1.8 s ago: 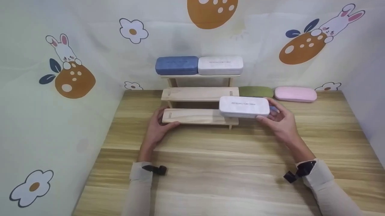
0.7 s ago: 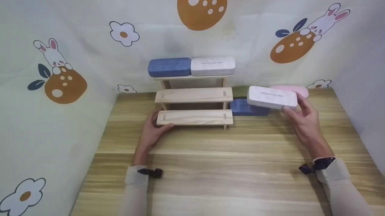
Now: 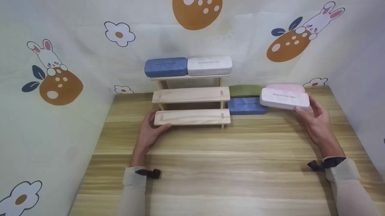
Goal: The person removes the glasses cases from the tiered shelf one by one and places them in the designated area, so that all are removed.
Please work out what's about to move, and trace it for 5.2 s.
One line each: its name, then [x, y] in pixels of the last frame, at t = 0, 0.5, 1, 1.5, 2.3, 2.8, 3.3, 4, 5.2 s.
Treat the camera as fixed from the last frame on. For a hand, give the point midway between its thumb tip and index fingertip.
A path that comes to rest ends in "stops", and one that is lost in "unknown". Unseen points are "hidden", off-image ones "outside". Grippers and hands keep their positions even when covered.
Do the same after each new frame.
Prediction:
white glasses case: [285, 98] [293, 102] [292, 106] stops
right hand: [299, 104] [308, 106] [307, 108] [304, 107] [303, 108] [299, 102] [272, 98] [240, 88] [224, 67]

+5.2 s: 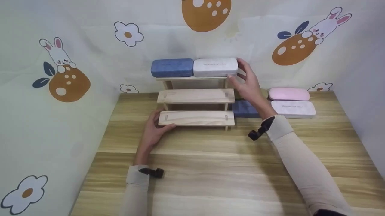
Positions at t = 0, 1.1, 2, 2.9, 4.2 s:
white glasses case: [215, 67] [217, 70] [225, 78] [236, 95] [261, 108]
right hand: [230, 69] [230, 73] [239, 82] [250, 99] [276, 111]

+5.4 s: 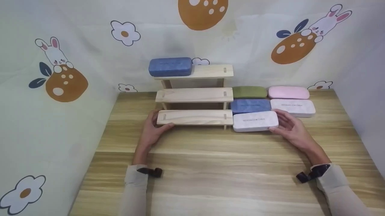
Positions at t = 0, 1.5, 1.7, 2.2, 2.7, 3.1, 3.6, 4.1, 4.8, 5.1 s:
right hand: [270, 122] [267, 124] [268, 122] [269, 117] [250, 113] [231, 106] [213, 91] [198, 81] [187, 70] [183, 69]

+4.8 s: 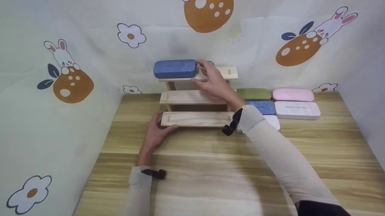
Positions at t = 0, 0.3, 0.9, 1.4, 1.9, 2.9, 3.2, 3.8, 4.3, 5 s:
blue glasses case: [175, 69] [175, 69] [176, 70] [178, 72] [185, 77] [210, 91] [220, 98] [232, 104] [247, 105] [263, 105]
right hand: [192, 72] [188, 71] [186, 71] [189, 75] [197, 78] [226, 95] [236, 102] [249, 108] [263, 109] [280, 111]

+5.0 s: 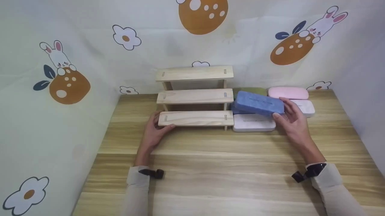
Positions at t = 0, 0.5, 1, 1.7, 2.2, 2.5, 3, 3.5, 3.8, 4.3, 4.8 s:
blue glasses case: [259, 104] [269, 110] [275, 112] [285, 115] [294, 117] [299, 118] [303, 122] [299, 123] stops
right hand: [275, 109] [285, 113] [291, 114] [302, 117] [312, 120] [316, 120] [321, 123] [316, 125] [311, 124] [310, 123] [307, 123]

